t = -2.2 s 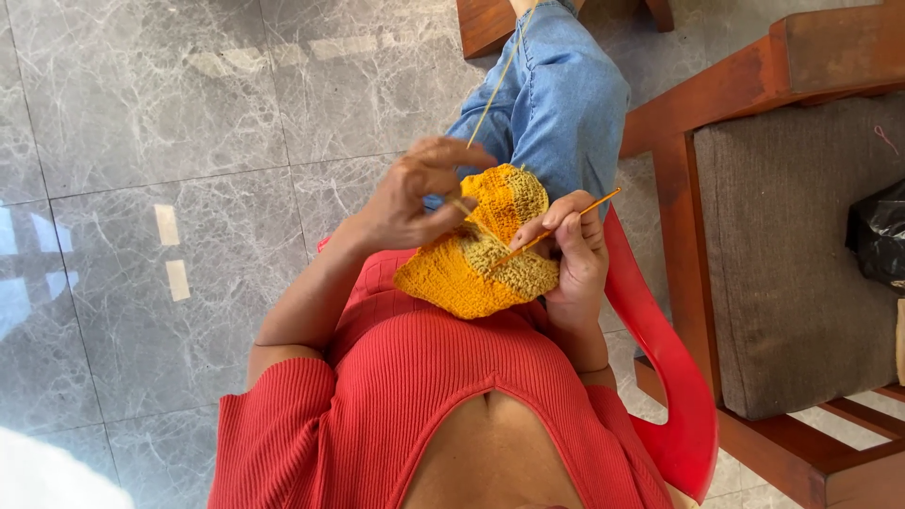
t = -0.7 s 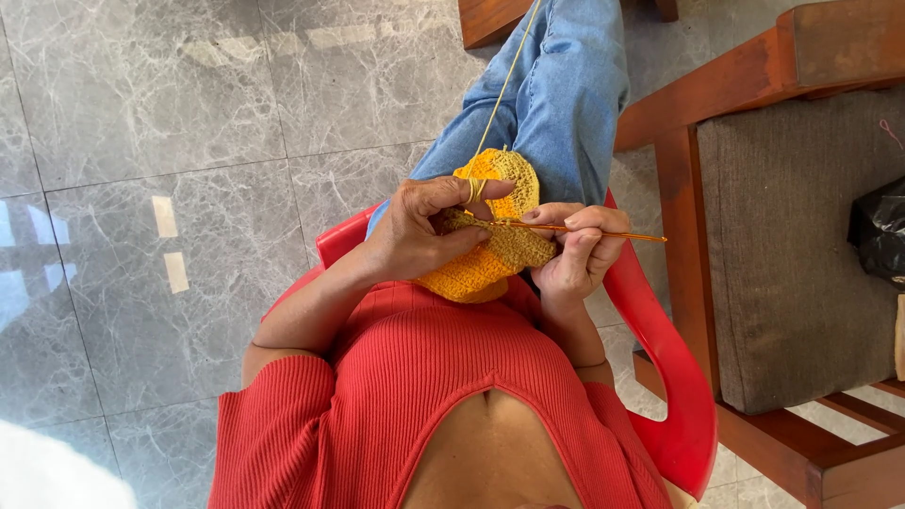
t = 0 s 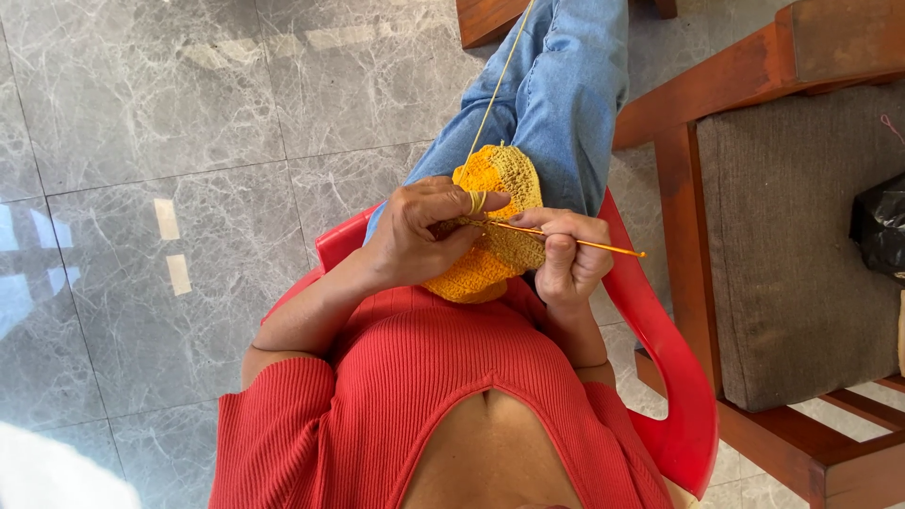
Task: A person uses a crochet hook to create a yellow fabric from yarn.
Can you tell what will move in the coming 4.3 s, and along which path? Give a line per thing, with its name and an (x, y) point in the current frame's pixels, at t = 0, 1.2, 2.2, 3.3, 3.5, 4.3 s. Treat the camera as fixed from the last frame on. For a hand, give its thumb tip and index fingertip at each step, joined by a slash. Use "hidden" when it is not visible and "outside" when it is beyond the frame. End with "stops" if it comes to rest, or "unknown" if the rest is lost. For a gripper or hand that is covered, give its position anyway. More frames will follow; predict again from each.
orange crochet hook: (557, 236) (557, 243) (515, 266) (567, 245) (559, 218) (516, 254)
yellow yarn strand: (498, 88) (491, 82) (514, 79) (512, 84) (516, 81) (509, 71)
left hand: (480, 226)/(501, 197) (482, 211)/(485, 190) (498, 233)/(457, 125) (477, 243)/(507, 177) (481, 244)/(508, 171) (493, 225)/(462, 127)
right hand: (562, 237)/(549, 230) (562, 245)/(549, 232) (496, 248)/(493, 243) (583, 240)/(562, 238) (583, 210)/(562, 212) (497, 238)/(495, 229)

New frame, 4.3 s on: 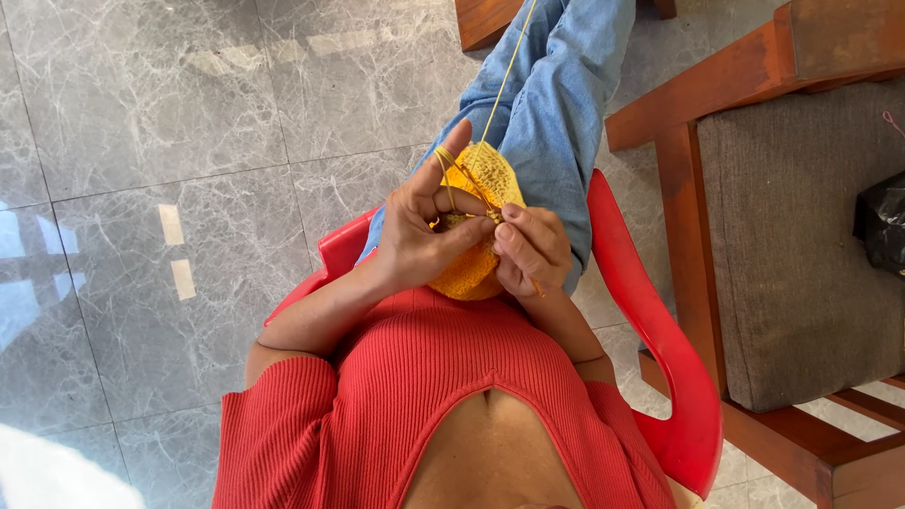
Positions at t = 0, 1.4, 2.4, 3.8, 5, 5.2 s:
orange crochet hook: (516, 254) (511, 247) (520, 260) (549, 257) (554, 220) (559, 239)
yellow crocheted fabric: (474, 229) (471, 238) (474, 238) (464, 242) (480, 246) (493, 252)
yellow yarn strand: (508, 73) (502, 76) (507, 78) (509, 80) (480, 82) (459, 70)
left hand: (493, 225)/(462, 129) (487, 220)/(482, 154) (490, 220)/(470, 142) (490, 254)/(515, 172) (469, 221)/(464, 217) (462, 170)/(449, 175)
right hand: (497, 239)/(495, 230) (505, 260)/(509, 244) (502, 244)/(500, 229) (547, 268)/(540, 248) (564, 209)/(549, 216) (567, 225)/(554, 238)

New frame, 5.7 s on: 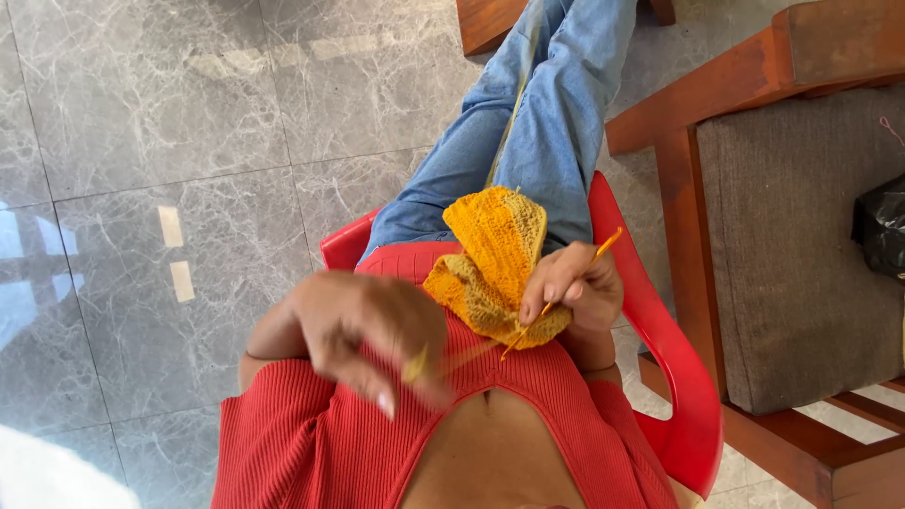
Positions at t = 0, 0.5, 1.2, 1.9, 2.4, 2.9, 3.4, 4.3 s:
orange crochet hook: (561, 291) (569, 224) (559, 218) (554, 231) (519, 255) (553, 236) (533, 218) (552, 239)
yellow crocheted fabric: (498, 269) (500, 251) (488, 242) (493, 240) (482, 230) (480, 238) (477, 247) (477, 238)
yellow yarn strand: (512, 120) (534, 93) (488, 82) (468, 84) (478, 82) (481, 76) (501, 84) (501, 79)
left hand: (393, 414)/(444, 406) (513, 256)/(475, 122) (494, 237)/(479, 132) (483, 229)/(488, 153) (489, 206)/(475, 155) (483, 220)/(481, 143) (495, 236)/(498, 160) (496, 223)/(486, 147)
right hand: (571, 290)/(553, 295) (594, 214)/(577, 216) (593, 216)/(573, 211) (571, 234)/(555, 228) (503, 247)/(500, 236) (556, 241)/(542, 231) (547, 217)/(527, 216) (553, 240)/(538, 221)

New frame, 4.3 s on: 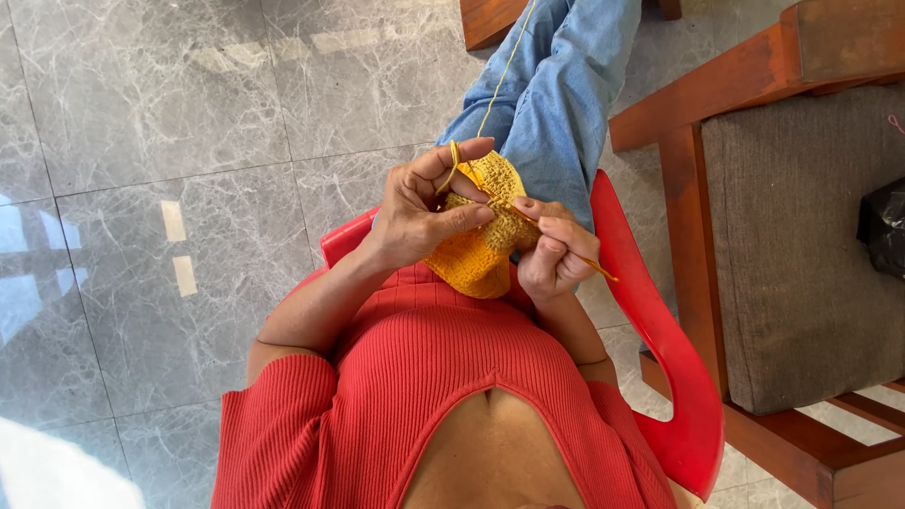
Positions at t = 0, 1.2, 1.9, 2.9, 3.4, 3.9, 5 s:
orange crochet hook: (554, 239) (568, 228) (550, 228) (540, 237) (538, 234) (522, 244) (568, 243)
left hand: (497, 222)/(488, 145) (476, 220)/(466, 209) (502, 224)/(435, 97) (482, 210)/(454, 113) (479, 194)/(423, 107) (485, 243)/(496, 144) (496, 244)/(466, 107)
right hand: (555, 241)/(540, 221) (592, 229)/(574, 227) (559, 231)/(551, 221) (544, 249)/(536, 231) (527, 235)/(519, 223) (513, 247)/(506, 231) (583, 250)/(564, 238)

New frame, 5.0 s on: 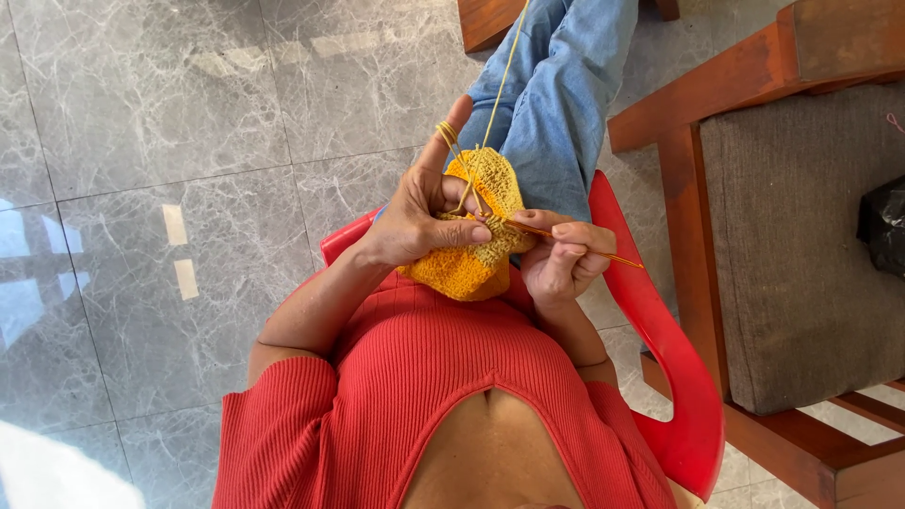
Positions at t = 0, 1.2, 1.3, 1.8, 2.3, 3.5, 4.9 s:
orange crochet hook: (566, 242) (549, 264) (549, 264) (557, 262) (558, 268) (542, 236) hidden
yellow yarn strand: (503, 76) (507, 74) (502, 70) (501, 68) (508, 75) (504, 73) (515, 127)
left hand: (493, 244)/(462, 107) (469, 245)/(500, 139) (475, 244)/(496, 132) (482, 248)/(477, 119) (480, 256)/(497, 146) (483, 250)/(489, 140) (395, 67)/(415, 48)
right hand: (581, 249)/(562, 237) (550, 280)/(540, 258) (550, 283)/(542, 258) (560, 279)/(551, 257) (556, 284)/(546, 260) (565, 246)/(543, 234) unknown

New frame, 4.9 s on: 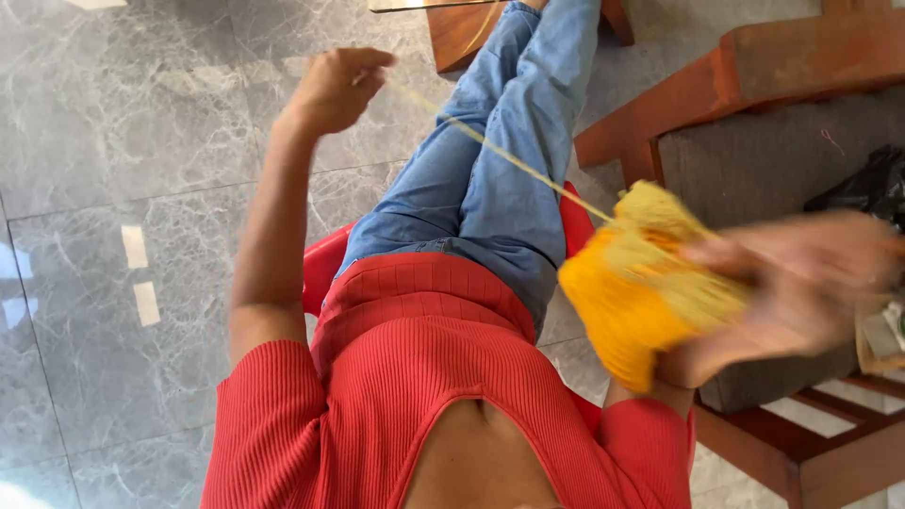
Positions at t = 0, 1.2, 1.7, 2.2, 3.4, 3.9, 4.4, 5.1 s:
orange crochet hook: hidden (542, 162) (541, 176) (552, 175) (531, 203) (535, 202) (513, 207) (543, 201)
yellow crocheted fabric: hidden (487, 241) (489, 249) (489, 249) (477, 262) (479, 259) (466, 250) (475, 257)
yellow yarn strand: (488, 144) (455, 43) (421, 89) (438, 86) (430, 110) (413, 80) (437, 79) (460, 79)
left hand: (371, 87)/(391, 70) (472, 199)/(511, 137) (490, 204)/(490, 189) (404, 135)/(416, 144) (434, 221)/(432, 85) (385, 196)/(399, 195) (468, 205)/(418, 95) (476, 234)/(460, 123)

